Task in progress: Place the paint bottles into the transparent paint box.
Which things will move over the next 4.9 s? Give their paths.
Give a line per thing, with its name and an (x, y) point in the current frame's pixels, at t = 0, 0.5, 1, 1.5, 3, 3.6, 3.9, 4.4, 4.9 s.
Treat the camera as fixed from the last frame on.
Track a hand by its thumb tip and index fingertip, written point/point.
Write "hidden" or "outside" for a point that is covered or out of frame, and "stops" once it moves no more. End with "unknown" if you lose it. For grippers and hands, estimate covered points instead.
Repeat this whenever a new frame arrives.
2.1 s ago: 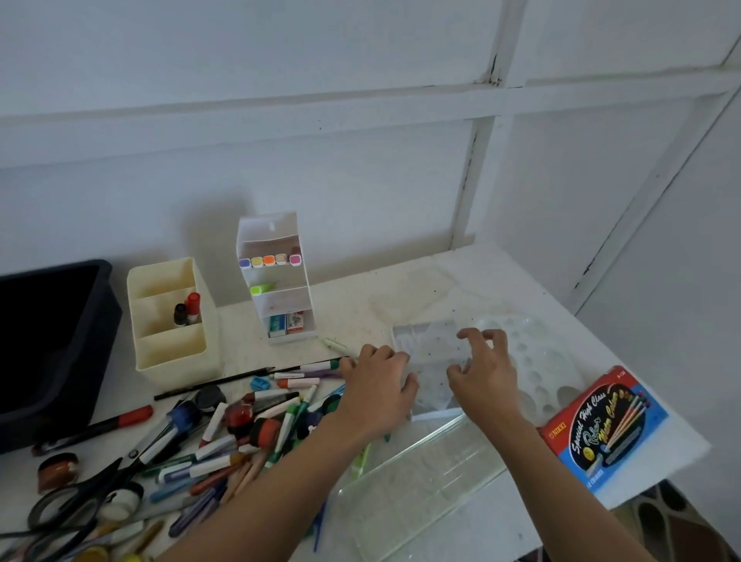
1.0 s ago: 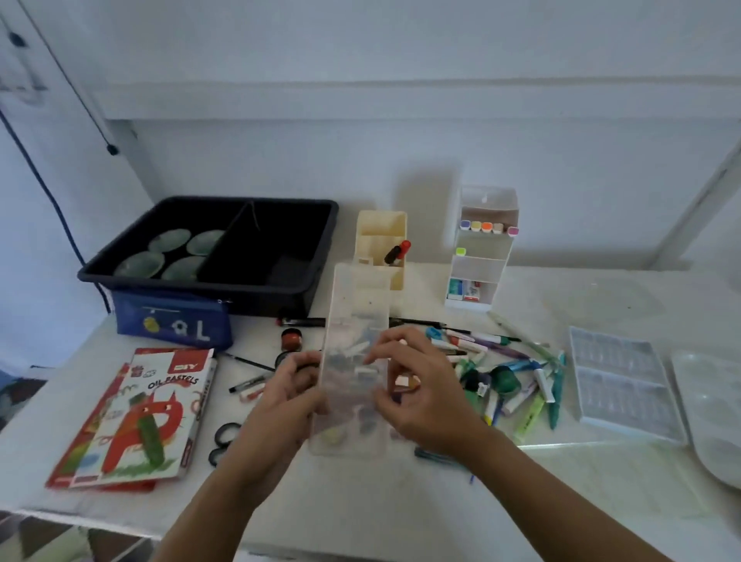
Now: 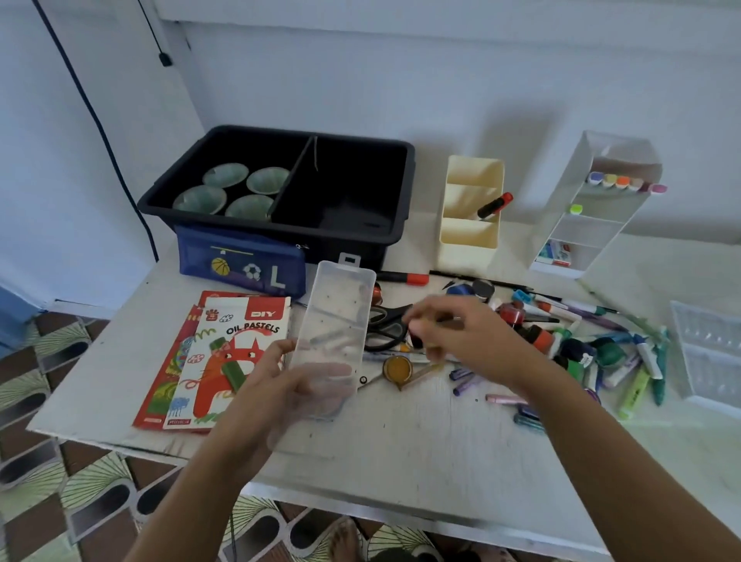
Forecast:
transparent paint box: (328, 353) (325, 358) (308, 352) (304, 349) (290, 349) (302, 350) (322, 355) (337, 350) (352, 333)
lemon yellow paint bottle: (417, 336) (358, 267) (347, 273) (340, 279) (328, 277) (339, 278) (365, 274) (379, 272) (397, 266)
ochre yellow paint bottle: (397, 370) (397, 370) (397, 370) (397, 367) (302, 270) (313, 271) (341, 271) (353, 265) (369, 256)
brown paint bottle: (376, 294) (376, 294) (376, 294) (376, 294) (370, 290) (369, 280) (353, 300) (371, 299) (386, 291)
left hand: (322, 377)/(317, 346) (307, 339)/(321, 338) (289, 329)/(302, 325) (286, 331)/(297, 328) (275, 325)/(286, 324) (286, 327)/(296, 326) (310, 328)/(320, 324) (324, 325)/(333, 320) (340, 314)/(352, 310)
right hand: (410, 322)/(402, 322) (357, 277)/(359, 266) (368, 265)/(368, 267) (384, 378)/(380, 353) (359, 281)/(370, 283) (361, 289)/(366, 270) (348, 310)/(348, 292) (382, 284)/(380, 278) (462, 305)/(453, 280)

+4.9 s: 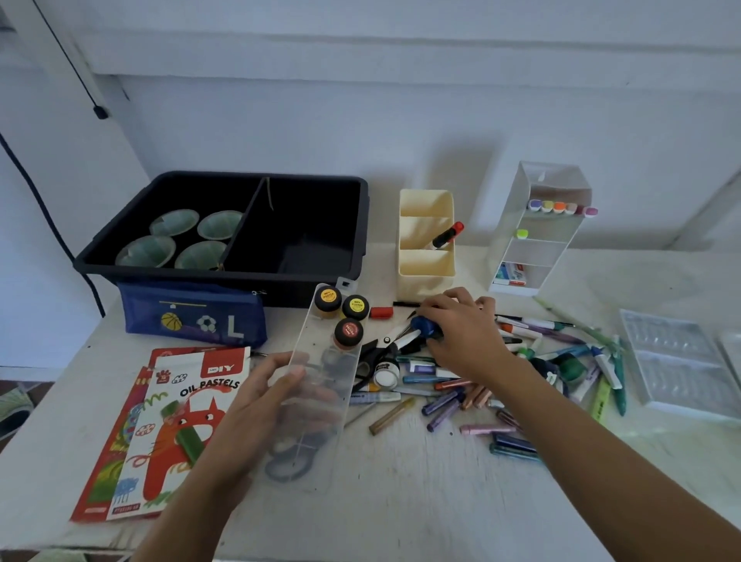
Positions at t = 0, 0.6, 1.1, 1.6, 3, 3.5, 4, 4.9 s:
transparent paint box: (315, 385) (321, 380) (328, 395) (351, 408) (374, 367) (378, 369) (375, 369) (373, 360)
lemon yellow paint bottle: (355, 308) (359, 307) hidden hidden (405, 297) (406, 295) (397, 296) (398, 289)
ochre yellow paint bottle: (328, 300) (331, 299) (342, 299) hidden (382, 288) (382, 289) (377, 290) (373, 281)
brown paint bottle: (348, 334) (352, 332) (364, 336) hidden (399, 319) hidden hidden (391, 307)
blue paint bottle: (424, 327) (419, 314) (338, 326) (367, 331) (375, 311) (377, 310) (374, 312) (370, 304)
black paint bottle: (444, 320) (444, 320) (444, 320) (444, 320) (446, 305) (395, 343) (395, 341) (390, 334)
left hand: (301, 366)/(314, 359) (303, 362)/(315, 357) (318, 365)/(328, 360) (343, 367)/(353, 366) (362, 347)/(371, 345) (366, 341)/(375, 346) (362, 342)/(369, 346) (359, 337)/(368, 339)
right hand: (427, 336)/(416, 312) (411, 322)/(414, 304) (329, 340)/(334, 316) (361, 337)/(349, 319) (431, 309)/(440, 287) (386, 350)/(377, 322) (385, 344)/(377, 322) (387, 337)/(377, 314)

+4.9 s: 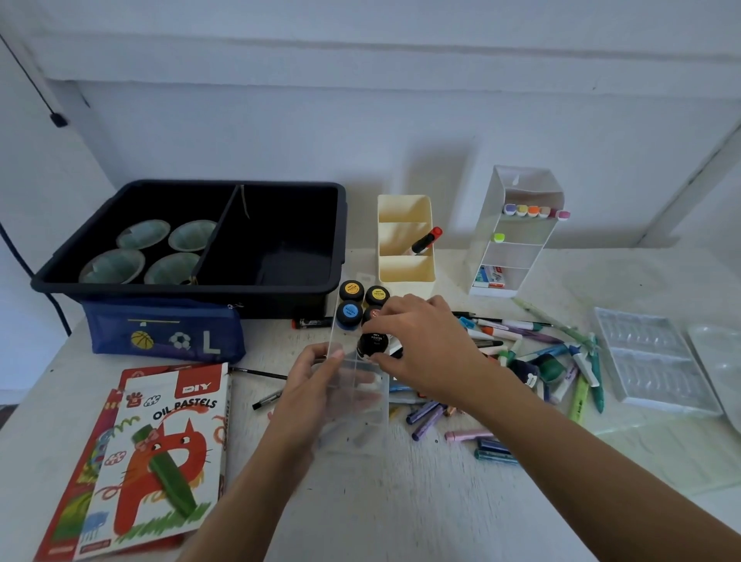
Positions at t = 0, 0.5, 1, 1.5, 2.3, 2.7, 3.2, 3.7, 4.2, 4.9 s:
transparent paint box: (355, 371) (357, 370) (360, 375) (363, 378) (393, 382) (433, 373) (447, 365) (439, 371) (405, 373) (419, 371)
lemon yellow paint bottle: (377, 297) (380, 290) hidden hidden (424, 304) (464, 306) (479, 300) (455, 296) (428, 291) (446, 295)
ochre yellow paint bottle: (352, 291) (357, 286) (359, 288) (364, 291) (399, 297) (439, 297) (454, 290) (442, 288) (402, 288) (419, 288)
brown paint bottle: (372, 315) (381, 313) hidden hidden (420, 327) (458, 328) (473, 321) hidden hidden (442, 317)
blue paint bottle: (350, 314) (353, 309) (356, 313) (360, 316) (392, 321) (433, 320) (446, 313) (433, 313) (397, 308) (415, 311)
black paint bottle: (372, 343) (374, 346) (376, 350) (384, 348) (414, 353) (451, 354) (465, 345) (453, 347) (417, 347) (437, 343)
dark teal green paint bottle: (549, 369) (549, 369) (549, 369) (549, 369) hidden hidden (561, 352) (471, 304) (401, 334) (417, 335)
left hand: (340, 348)/(350, 349) (343, 345)/(353, 346) (345, 347)/(355, 347) (350, 351)/(359, 350) (380, 356)/(393, 357) (419, 356)/(428, 352) (435, 348)/(443, 344) (425, 338)/(431, 343) (378, 337)/(401, 342) (400, 339)/(411, 347)
right hand: (369, 347)/(357, 323) (357, 322)/(363, 305) (348, 320)/(356, 306) (374, 290)/(364, 284) (451, 270)/(449, 277) (532, 355)/(522, 333) (550, 357)/(538, 339) (453, 313)/(451, 286) (392, 346)/(393, 330) (476, 324)/(477, 318)

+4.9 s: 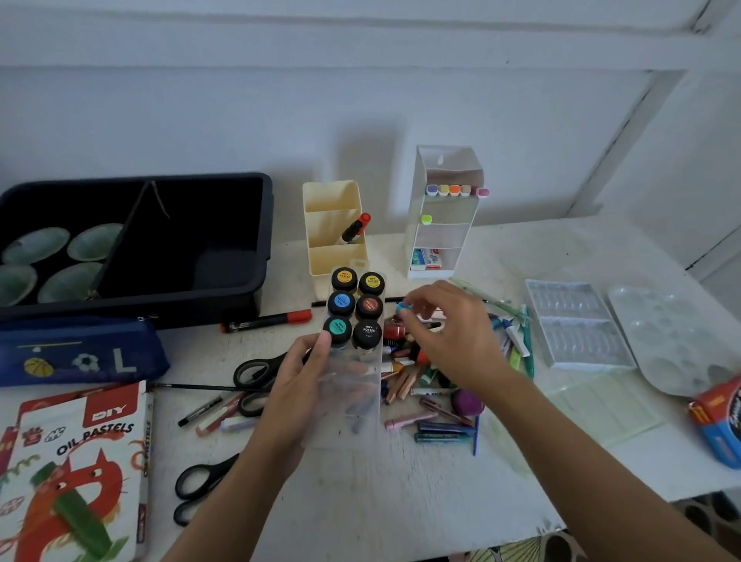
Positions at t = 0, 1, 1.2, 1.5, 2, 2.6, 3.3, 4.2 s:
transparent paint box: (350, 365) (332, 370) (335, 369) (346, 358) (374, 353) (370, 349) (339, 364) (377, 355)
lemon yellow paint bottle: (372, 284) (347, 285) (351, 287) (365, 277) (393, 276) (385, 271) (355, 282) (390, 281)
ochre yellow paint bottle: (344, 279) (320, 282) (324, 284) (337, 274) (367, 272) (360, 268) (328, 280) (366, 276)
brown paint bottle: (369, 307) (346, 308) (350, 309) (363, 299) (391, 297) (385, 292) (355, 303) (390, 301)
blue paint bottle: (342, 304) (319, 306) (322, 307) (335, 297) (365, 294) (359, 290) (328, 302) (364, 297)
black paint bottle: (367, 334) (345, 333) (348, 334) (362, 324) (389, 321) hidden hidden (390, 323)
dark teal green paint bottle: (337, 330) (316, 335) (319, 334) (334, 324) (370, 317) (365, 314) (325, 329) (372, 319)
orange paint bottle: hidden (347, 360) (349, 360) (362, 351) (387, 348) (379, 347) (353, 357) (389, 348)
dark blue paint bottle: (458, 352) (458, 352) (458, 352) (460, 351) (464, 349) (389, 319) (326, 353) (361, 347)
left hand: (327, 335)/(342, 341) (303, 333)/(322, 341) (307, 334)/(325, 341) (320, 327)/(336, 332) (348, 325)/(362, 331) (330, 314)/(363, 316) (309, 327)/(335, 329) (374, 355)/(363, 336)
right hand: (404, 310)/(405, 305) (344, 372)/(350, 358) (343, 373)/(352, 363) (428, 326)/(426, 323) (469, 360)/(453, 335) (391, 331)/(390, 306) (320, 361)/(322, 345) (430, 374)/(423, 340)

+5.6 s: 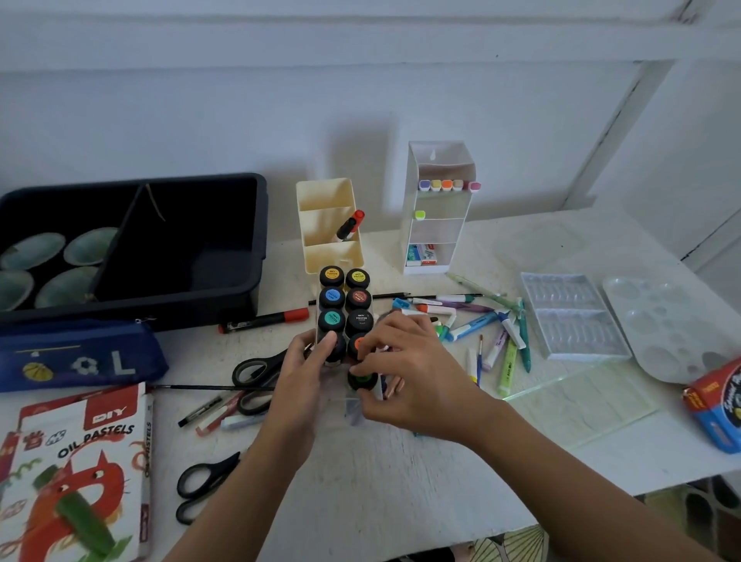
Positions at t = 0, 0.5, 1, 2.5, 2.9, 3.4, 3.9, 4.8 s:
transparent paint box: (347, 353) (371, 349) (353, 348) (208, 424) (231, 411) (224, 410) (227, 410) (241, 399)
lemon yellow paint bottle: (358, 279) (386, 272) (366, 273) (200, 331) (223, 328) (216, 331) (216, 326) (231, 319)
ochre yellow paint bottle: (331, 277) (359, 269) (339, 271) (165, 341) (189, 336) (182, 338) (183, 334) (199, 327)
brown paint bottle: (359, 299) (385, 293) (366, 295) (210, 356) (232, 352) (225, 353) (225, 349) (241, 341)
blue paint bottle: (332, 298) (358, 291) (339, 294) (174, 369) (197, 362) (190, 365) (192, 358) (207, 352)
black paint bottle: (360, 322) (385, 317) (366, 320) (221, 383) (240, 379) (234, 379) (235, 373) (250, 366)
dark teal green paint bottle: (332, 321) (356, 316) (338, 318) (185, 398) (206, 391) (199, 392) (201, 384) (217, 378)
orange paint bottle: (360, 346) (384, 345) (367, 346) hidden (251, 410) (245, 406) (242, 399) (260, 393)
dark blue paint bottle: (333, 348) (356, 345) (339, 346) (195, 428) (214, 423) (208, 422) (210, 414) (226, 406)
bright green paint bottle: (362, 377) (384, 375) (368, 376) hidden (261, 443) (256, 439) (260, 434) (268, 424)
purple paint bottle: (466, 396) (466, 396) (462, 384) (188, 477) (216, 464) (213, 461) (214, 451) (232, 443)
white paint bottle: hidden hidden hidden (290, 391) (298, 381) (306, 372) (245, 436) (272, 461)
left hand: (331, 333)/(335, 328) (355, 332)/(357, 324) (332, 335)/(342, 330) (181, 419)/(208, 397) (202, 417)/(214, 397) (199, 419)/(216, 395) (199, 408)/(226, 389) (213, 401)/(234, 388)
right hand: (357, 392)/(353, 374) (417, 327)/(417, 334) (441, 393)/(439, 380) (197, 483)/(212, 468) (273, 361)/(275, 351) (288, 380)/(291, 358) (247, 424)/(230, 428) (265, 486)/(250, 460)

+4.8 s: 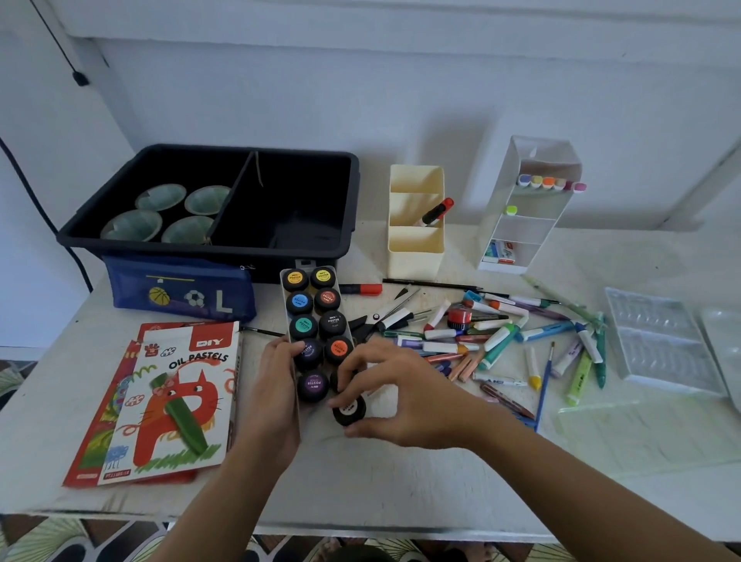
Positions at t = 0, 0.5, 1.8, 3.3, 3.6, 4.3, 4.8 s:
transparent paint box: (321, 351) (338, 350) (361, 345) (455, 354) (464, 353) (464, 366) (462, 362)
lemon yellow paint bottle: (323, 278) (342, 279) (357, 278) (467, 277) (470, 281) (468, 291) (461, 286)
ochre yellow paint bottle: (295, 280) (315, 280) (332, 279) (439, 275) (444, 280) (443, 291) (436, 287)
brown paint bottle: (328, 300) (345, 300) (362, 298) (468, 302) (472, 303) (470, 314) (465, 308)
blue paint bottle: (299, 304) (318, 302) (336, 300) (439, 300) (446, 303) (445, 315) (439, 312)
black paint bottle: (332, 323) (349, 324) (368, 321) (469, 329) (475, 327) (474, 340) (471, 334)
dark teal green paint bottle: (303, 328) (322, 327) (342, 324) (440, 327) (447, 328) (447, 341) (444, 338)
orange paint bottle: (338, 350) (355, 349) hidden (470, 358) (479, 354) (479, 367) (478, 362)
dark blue paint bottle: (308, 355) (325, 352) (347, 348) (440, 357) (450, 357) (451, 369) (449, 367)
bright green paint bottle: (340, 379) (360, 377) hidden (473, 390) (485, 384) (484, 397) (487, 392)
purple paint bottle: (313, 386) (328, 383) (349, 378) (441, 389) (454, 386) (455, 401) (457, 399)
white paint bottle: (348, 408) (366, 410) (392, 404) (476, 425) (490, 417) (493, 432) (496, 427)
red paint bottle: (460, 317) hidden (372, 392) (441, 424) (457, 420) (460, 436) (465, 434)
clear paint box lid: (646, 436) (646, 436) (646, 436) (646, 436) (646, 436) (634, 430) (569, 347)
left hand: (300, 347)/(315, 341) (319, 347)/(332, 341) (341, 344)/(351, 335) (448, 343)/(442, 333) (457, 344)/(452, 333) (457, 358)/(452, 346) (458, 356)/(452, 342)
right hand: (343, 427)/(331, 402) (409, 316)/(400, 319) (367, 411)/(351, 379) (548, 368)/(555, 372) (608, 474)/(566, 395) (594, 462)/(567, 393) (576, 292)/(563, 278)

